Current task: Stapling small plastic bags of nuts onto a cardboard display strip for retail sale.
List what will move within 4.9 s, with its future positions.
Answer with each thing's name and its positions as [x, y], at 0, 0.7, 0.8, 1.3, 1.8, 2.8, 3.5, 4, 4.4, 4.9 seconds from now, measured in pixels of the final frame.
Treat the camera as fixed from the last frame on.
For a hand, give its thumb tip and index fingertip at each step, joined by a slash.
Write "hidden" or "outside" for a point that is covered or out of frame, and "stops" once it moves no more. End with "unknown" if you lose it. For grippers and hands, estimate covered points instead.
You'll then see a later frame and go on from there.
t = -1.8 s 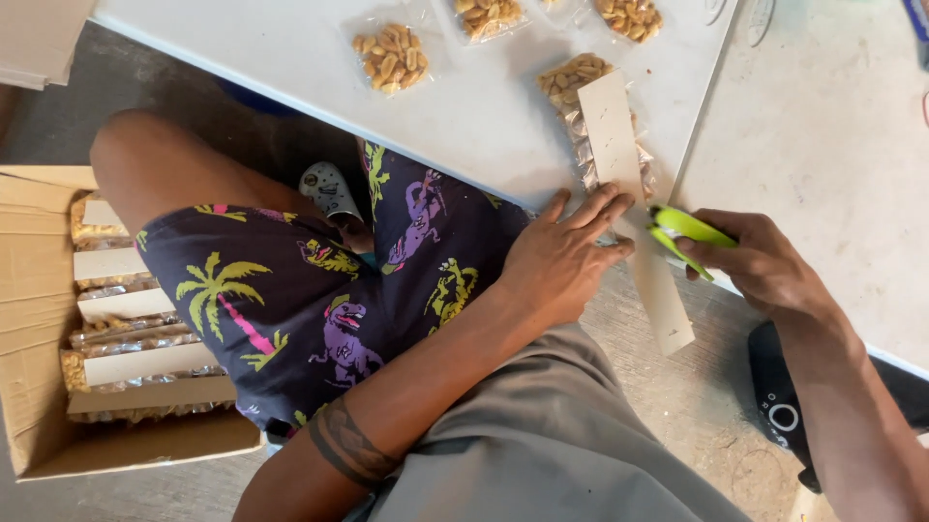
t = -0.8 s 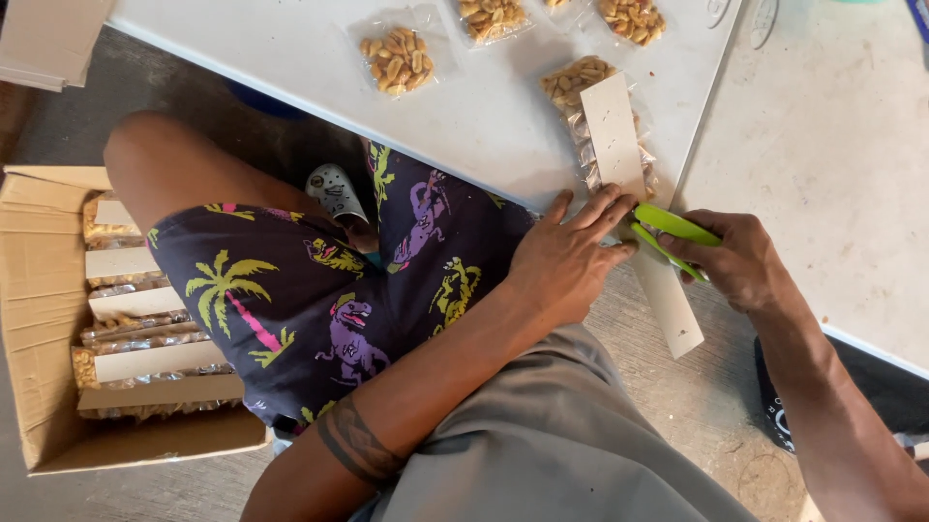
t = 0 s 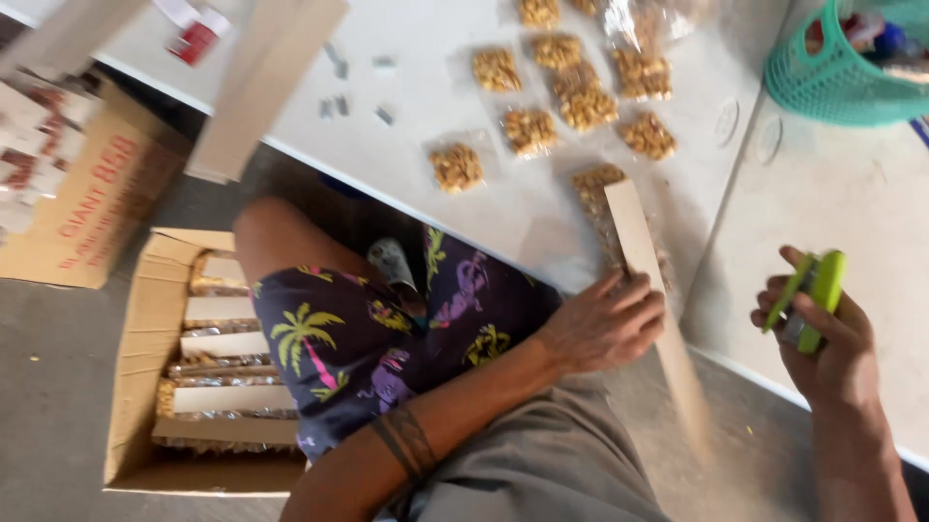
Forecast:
lime green stapler: [813, 297] [642, 79] [644, 67] [664, 83] [666, 94] [721, 4] [656, 24] [662, 50] stops
labelled cardboard display strip: [658, 312] [602, 106] [603, 97] [620, 98] [622, 94] [640, 67] [606, 76] [611, 99] stops
small clear bag of peanuts: [530, 130] [535, 137] [539, 133] [600, 74] [614, 114] [630, 91] [604, 92] [608, 113] [611, 111] hidden
small clear bag of peanuts: [495, 68] [495, 68] [495, 68] [495, 68] [495, 68] [495, 68] [521, 79] [527, 98] [526, 92] [600, 112]
left hand: [659, 321]/[649, 315] [525, 128]/[493, 112] [532, 128]/[511, 112] [610, 51]/[615, 54] [610, 67]/[602, 63] [619, 66]/[616, 54] [540, 84]/[538, 29] [531, 70]/[525, 49] [538, 64]/[541, 54] [611, 54]/[606, 44]
right hand: [800, 304]/[786, 254] [600, 91]/[616, 90] [591, 83]/[611, 76] [654, 57]/[641, 81] [630, 87]/[638, 87] outside [606, 46]/[619, 21] [614, 60]/[635, 39] [621, 49]/[636, 39] [616, 48]/[634, 40]

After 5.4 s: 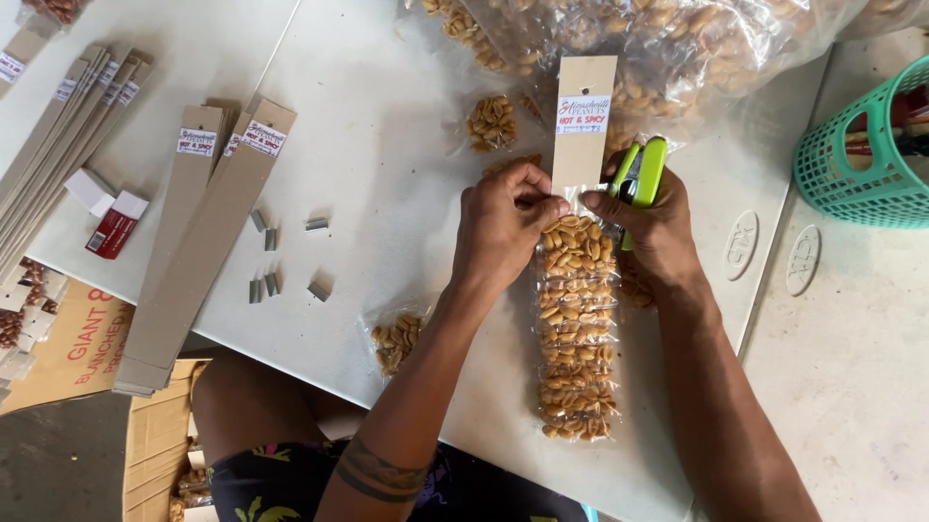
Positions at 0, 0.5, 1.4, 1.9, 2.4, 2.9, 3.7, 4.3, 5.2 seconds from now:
lime green stapler: [642, 186] [639, 154] [633, 170] [642, 165] [650, 157] [650, 134] [652, 167] [657, 161] [687, 134]
labelled cardboard display strip: [579, 244] [586, 248] [590, 258] [590, 256] [587, 255] [601, 262] [597, 286] [600, 284] [616, 295]
small clear bag of peanuts: [396, 341] [396, 341] [414, 345] [587, 219] [582, 226] [598, 241] [588, 244] hidden hidden
small clear bag of peanuts: [491, 122] [491, 122] [491, 122] [491, 122] [491, 122] [491, 122] [481, 178] [593, 211] [622, 226]
left hand: [568, 203]/[554, 194] [573, 211]/[570, 200] [380, 312]/[397, 304] [566, 179]/[568, 170] [567, 186]/[560, 181] [590, 206]/[592, 199] [449, 170]/[454, 147] [587, 191]/[567, 170] [612, 195]/[596, 190]
right hand: [580, 199]/[606, 176] [674, 99]/[614, 140] [585, 187]/[588, 157] [575, 179]/[590, 152] [609, 141]/[618, 140] [706, 72]/[646, 113] [605, 162]/[620, 153] [598, 160]/[623, 148] [728, 72]/[670, 112]

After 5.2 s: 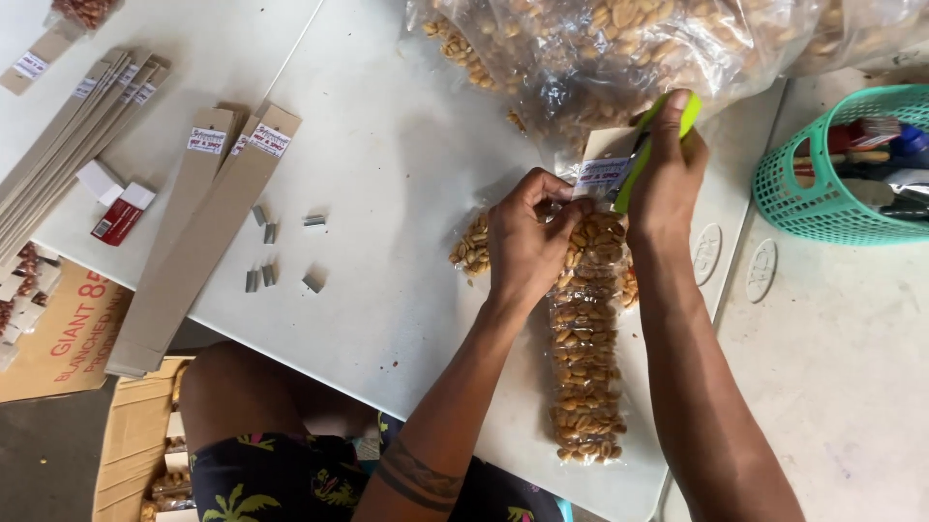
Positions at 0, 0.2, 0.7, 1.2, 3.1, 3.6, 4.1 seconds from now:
lime green stapler: [649, 149] [644, 140] [810, 302] [742, 303] hidden hidden [697, 298]
labelled cardboard display strip: [588, 294] [590, 295] [580, 302] [579, 314] outside hidden hidden
labelled cardboard display strip: [208, 235] [208, 235] [208, 235] [208, 235] [208, 235] [208, 235] [226, 239]
small clear bag of peanuts: [595, 232] [595, 238] [575, 247] hidden hidden hidden hidden
left hand: [587, 205]/[571, 198] [585, 211]/[584, 205] [579, 303]/[593, 231] [599, 337]/[614, 291] outside outside [189, 303]/[147, 274]
right hand: [681, 97]/[636, 131] [676, 94]/[637, 149] [850, 283]/[805, 282] [704, 297]/[700, 304] unknown

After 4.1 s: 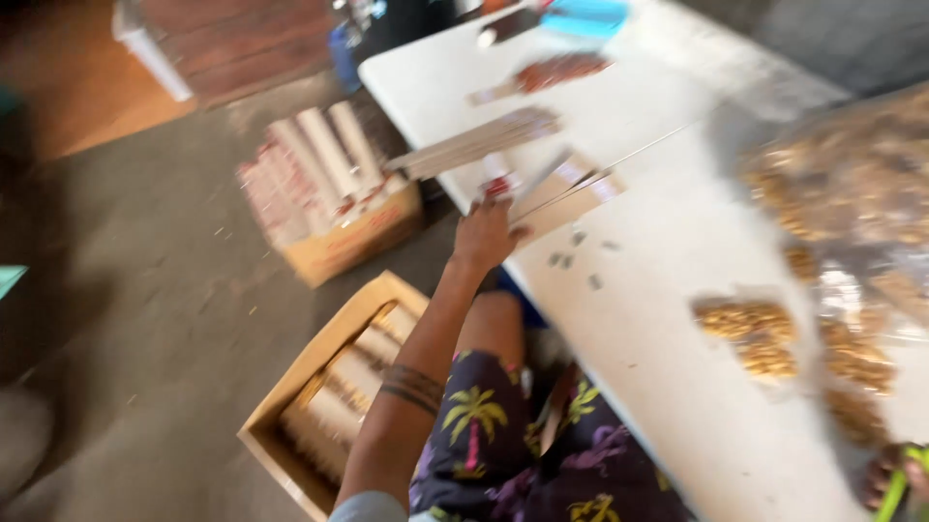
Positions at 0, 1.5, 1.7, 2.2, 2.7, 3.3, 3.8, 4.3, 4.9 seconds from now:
lime green stapler: [900, 486] [868, 419] [853, 417] [835, 419] [928, 436] [867, 388] [895, 421] [859, 416] [856, 418]
labelled cardboard display strip: [559, 213] [891, 317] [875, 308] [844, 290] [876, 288] [900, 285] [883, 318] [841, 310] [855, 300]
small clear bag of peanuts: [729, 319] [748, 438] [744, 443] [760, 441] [764, 423] [777, 439] [797, 445] [766, 441] [766, 442]
small clear bag of peanuts: hidden [795, 318] [795, 318] [795, 318] [795, 318] [795, 318] [789, 329] [742, 359] [801, 402]
small clear bag of peanuts: hidden [789, 353] [789, 353] [789, 353] [789, 353] [789, 353] [772, 363] [728, 372] [673, 382]
left hand: [527, 233]/[513, 206] [763, 411]/[767, 406] [768, 415]/[761, 401] [768, 410]/[761, 394] [773, 397]/[766, 392] [793, 413]/[794, 411] [786, 348]/[793, 294] [741, 357]/[709, 325] [791, 376]/[776, 380]
right hand: outside/[921, 444] [817, 395]/[843, 411] [803, 395]/[827, 409] [777, 414]/[805, 418] outside [923, 357]/[878, 359] [832, 402]/[868, 399] [808, 396]/[837, 396] [842, 387]/[839, 392]

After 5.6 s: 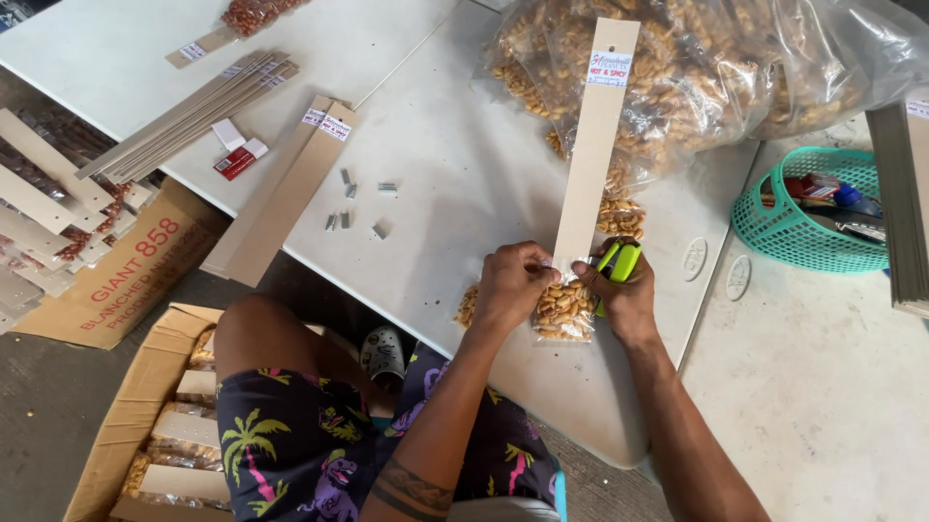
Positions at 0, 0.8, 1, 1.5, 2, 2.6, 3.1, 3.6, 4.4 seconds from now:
lime green stapler: [617, 270] [639, 247] [631, 248] [636, 248] [618, 262] [617, 263] [630, 261] [620, 234] [641, 286]
labelled cardboard display strip: [594, 152] [631, 131] [663, 129] [611, 136] [597, 172] [593, 168] [611, 155] [633, 152] [625, 197]
small clear bag of peanuts: [467, 306] [467, 306] [467, 306] [467, 306] [527, 328] [568, 294] [567, 295] [578, 295] [586, 327]
left hand: [555, 274]/[554, 263] [558, 275]/[563, 268] [565, 276]/[571, 270] [568, 277]/[567, 253] [522, 313]/[523, 309] [565, 268]/[550, 247] [563, 267]/[555, 264] [571, 276]/[570, 273] [493, 255]/[497, 212]
right hand: [571, 268]/[598, 257] [679, 207]/[643, 215] [679, 204]/[662, 218] [591, 236]/[606, 228] [578, 259]/[599, 253] [572, 259]/[594, 249] [621, 235]/[628, 238] [642, 199]/[616, 214] [607, 275]/[633, 272]

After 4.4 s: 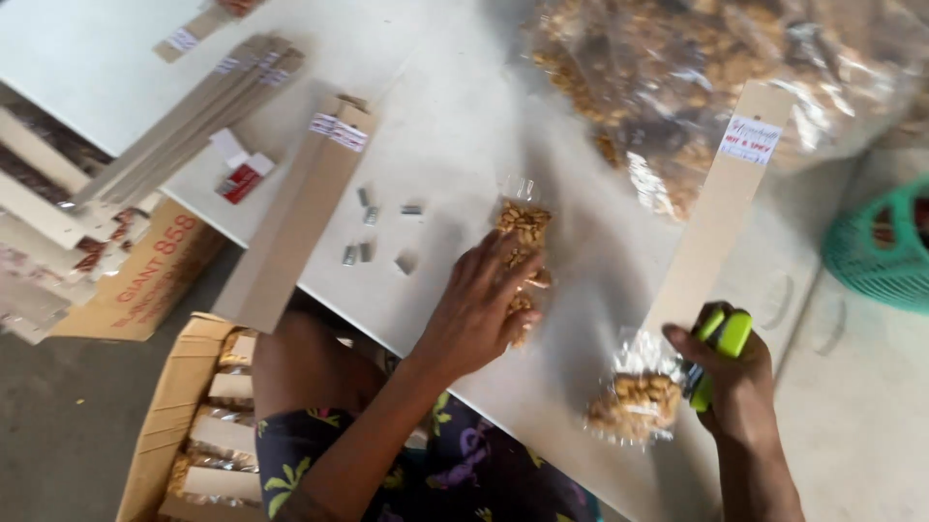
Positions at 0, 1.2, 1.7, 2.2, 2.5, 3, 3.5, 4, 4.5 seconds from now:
lime green stapler: [716, 354] [646, 229] [670, 226] [661, 196] [706, 237] [645, 243] [654, 244] [654, 238] [660, 228]
labelled cardboard display strip: [703, 241] [633, 145] [629, 138] [670, 139] [664, 139] [603, 188] [616, 188] [615, 182] [619, 180]
small clear bag of peanuts: [523, 222] [590, 251] [587, 252] [603, 267] [622, 299] [587, 281] hidden hidden hidden
small clear bag of peanuts: [525, 271] hidden hidden [491, 247] [491, 247] [491, 230] [598, 259] [597, 255] [599, 251]
small clear bag of peanuts: [517, 319] [492, 287] stops
left hand: [538, 310]/[544, 261] [594, 216]/[583, 198] [590, 218]/[581, 209] [605, 240]/[599, 231] [620, 241]/[606, 231] [492, 233]/[495, 223] [554, 247]/[572, 229] [593, 216]/[586, 217] [595, 213]/[591, 210]
right hand: [673, 333]/[707, 334] [602, 213]/[626, 209] [681, 191]/[673, 198] [701, 146]/[663, 169] [657, 226]/[675, 214] [594, 233]/[619, 222] [612, 228]/[634, 222] [610, 220]/[633, 221] [618, 209]/[639, 217]

